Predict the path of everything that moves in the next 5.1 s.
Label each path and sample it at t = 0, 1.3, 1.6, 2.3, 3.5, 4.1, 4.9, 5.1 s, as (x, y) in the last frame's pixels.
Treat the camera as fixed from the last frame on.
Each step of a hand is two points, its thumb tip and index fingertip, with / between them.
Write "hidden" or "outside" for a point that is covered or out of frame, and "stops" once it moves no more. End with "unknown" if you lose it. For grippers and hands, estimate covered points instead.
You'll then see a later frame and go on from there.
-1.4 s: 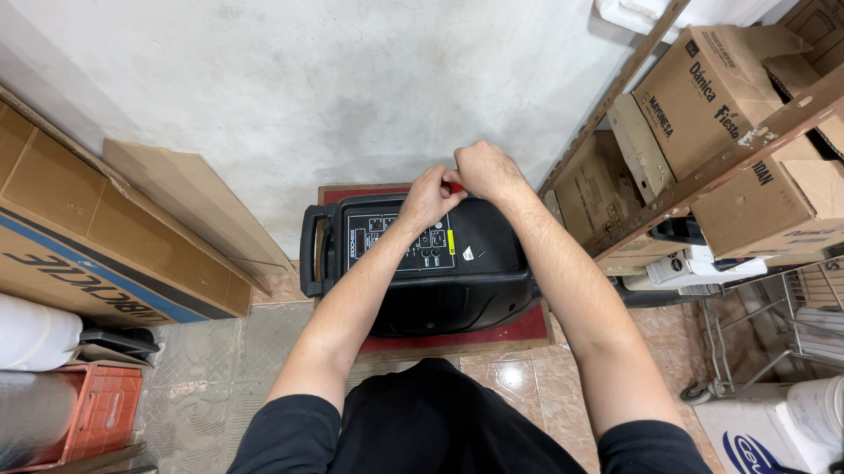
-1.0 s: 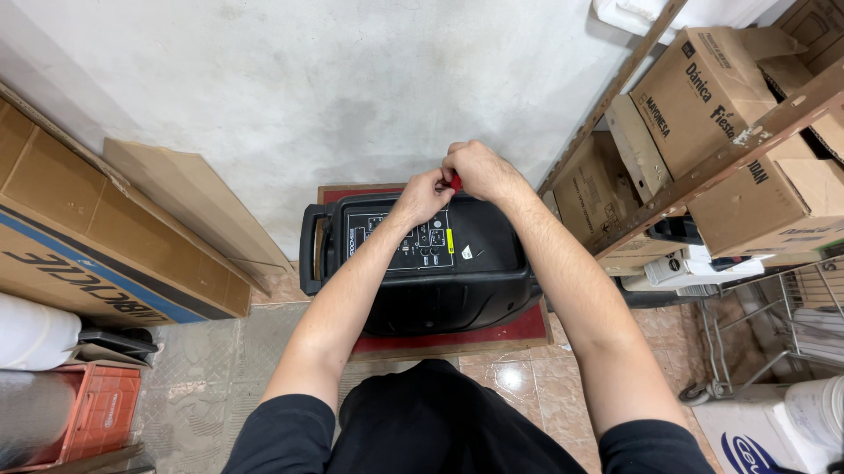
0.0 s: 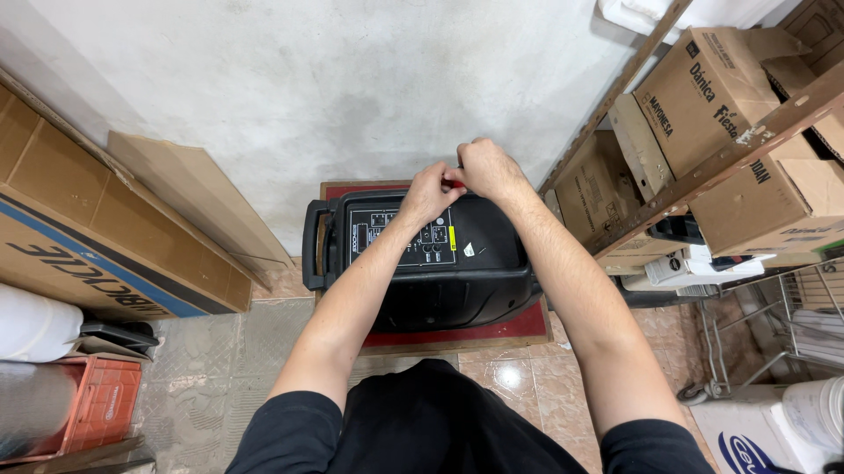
red and blue screwdriver: (456, 179) (457, 176) (458, 178) (457, 178) (482, 177) (501, 181) (430, 182) (421, 179)
left hand: (463, 192)/(453, 181) (464, 195)/(449, 184) (460, 194)/(456, 182) (463, 194)/(458, 182) (451, 201)/(444, 198) (478, 216)/(477, 216) (432, 199)/(429, 194) (424, 198)/(422, 193)
right hand: (447, 175)/(466, 166) (445, 181)/(463, 165) (462, 181)/(456, 169) (467, 178)/(457, 174) (496, 184)/(487, 173) (507, 187)/(503, 177) (430, 176)/(442, 169) (420, 172)/(434, 167)

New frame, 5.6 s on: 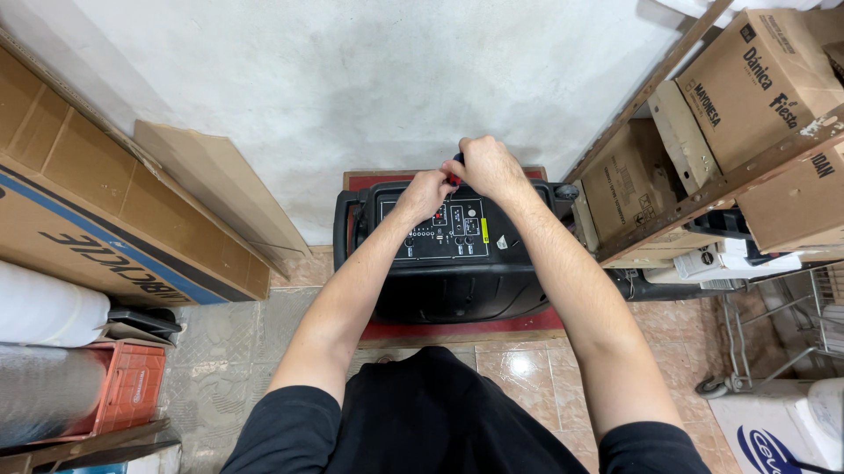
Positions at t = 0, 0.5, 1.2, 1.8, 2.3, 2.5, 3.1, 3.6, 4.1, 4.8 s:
left hand: (455, 191)/(455, 188) (452, 189)/(452, 186) (450, 189)/(454, 186) (453, 189)/(448, 187) (471, 191)/(451, 181) (459, 190)/(451, 181) (465, 185)/(454, 171) (456, 187)/(445, 173) (459, 190)/(457, 176) (455, 188)/(456, 174)
right hand: (450, 165)/(466, 160) (446, 166)/(466, 161) (444, 166)/(469, 163) (447, 186)/(437, 174) (445, 169)/(459, 160) (454, 175)/(447, 170) (455, 166)/(459, 160) (455, 168)/(453, 148) (463, 171)/(454, 168) (463, 175)/(455, 172)

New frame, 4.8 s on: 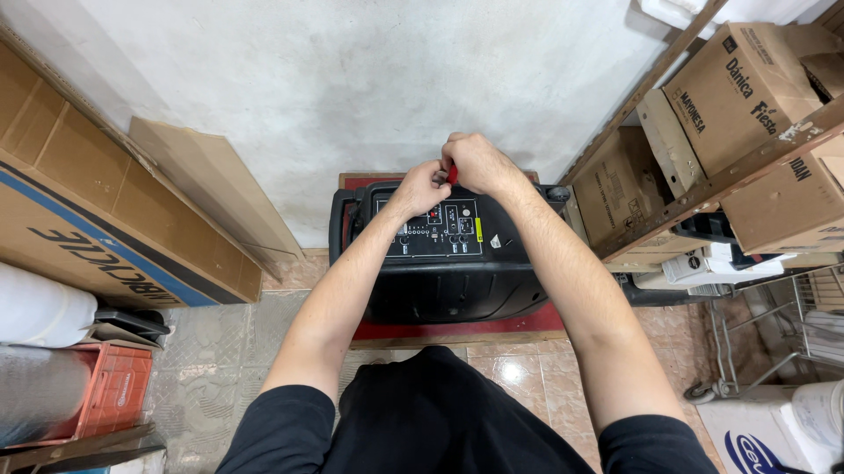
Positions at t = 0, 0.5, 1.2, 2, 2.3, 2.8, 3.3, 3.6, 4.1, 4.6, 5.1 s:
red and blue screwdriver: (451, 174) (448, 173) (451, 174) (447, 168) (446, 168) (445, 170) (459, 176) (499, 164) (470, 171) (428, 169) (415, 167)
left hand: (451, 188)/(452, 175) (461, 190)/(447, 177) (459, 189)/(450, 177) (466, 185)/(445, 175) (453, 190)/(446, 186) (458, 194)/(446, 178) (446, 202)/(440, 199) (480, 202)/(472, 206) (466, 190)/(464, 185) (429, 187)/(427, 182) (418, 186)/(418, 181)
right hand: (459, 173)/(451, 171) (445, 171)/(463, 161) (440, 153)/(474, 155) (443, 163)/(460, 160) (453, 174)/(446, 164) (445, 166)/(452, 159) (470, 175)/(461, 176) (512, 168)/(501, 160) (471, 165)/(479, 154) (428, 161)/(437, 152) (414, 159)/(424, 150)

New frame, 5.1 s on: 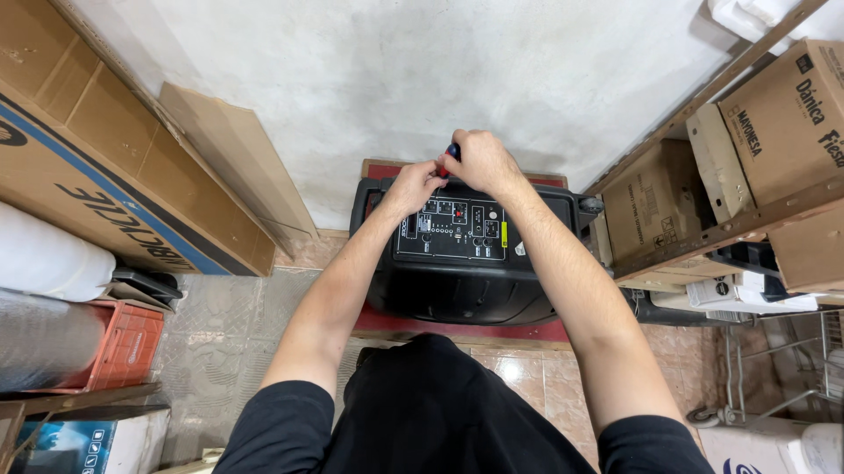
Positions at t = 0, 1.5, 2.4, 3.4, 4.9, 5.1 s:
red and blue screwdriver: (446, 165) (448, 171) (459, 180) hidden (457, 163) (458, 162)
right hand: (446, 157)/(456, 148) (447, 158)/(461, 157) (455, 162)/(472, 164) (455, 181)/(456, 171) (454, 161)/(455, 137) (449, 160)/(455, 140)

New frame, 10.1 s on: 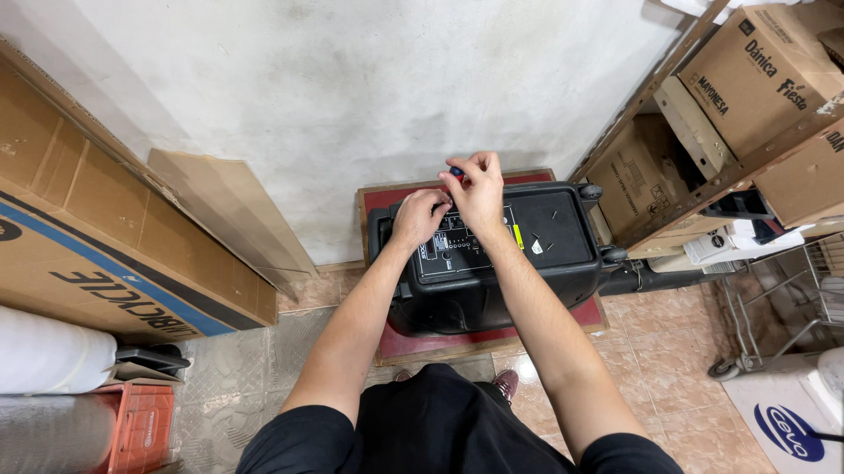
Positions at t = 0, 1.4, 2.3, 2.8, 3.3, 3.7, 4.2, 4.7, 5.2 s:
red and blue screwdriver: (455, 176) (450, 173) (451, 177) (447, 177) (512, 199) (564, 233) (565, 232) (537, 229) (540, 232)
left hand: (450, 205)/(449, 200) (449, 210)/(445, 204) (451, 209)/(447, 204) (447, 220)/(444, 210) (451, 216)/(456, 214) (463, 213)/(455, 212) (528, 220)/(528, 208) (492, 266)/(483, 246) (495, 275)/(487, 256)
right hand: (445, 172)/(449, 159) (446, 170)/(444, 157) (447, 171)/(440, 159) (445, 178)/(435, 158) (518, 188)/(533, 170) (588, 210)/(591, 203) (586, 209)/(586, 205) (553, 212)/(561, 204) (551, 215)/(562, 206)

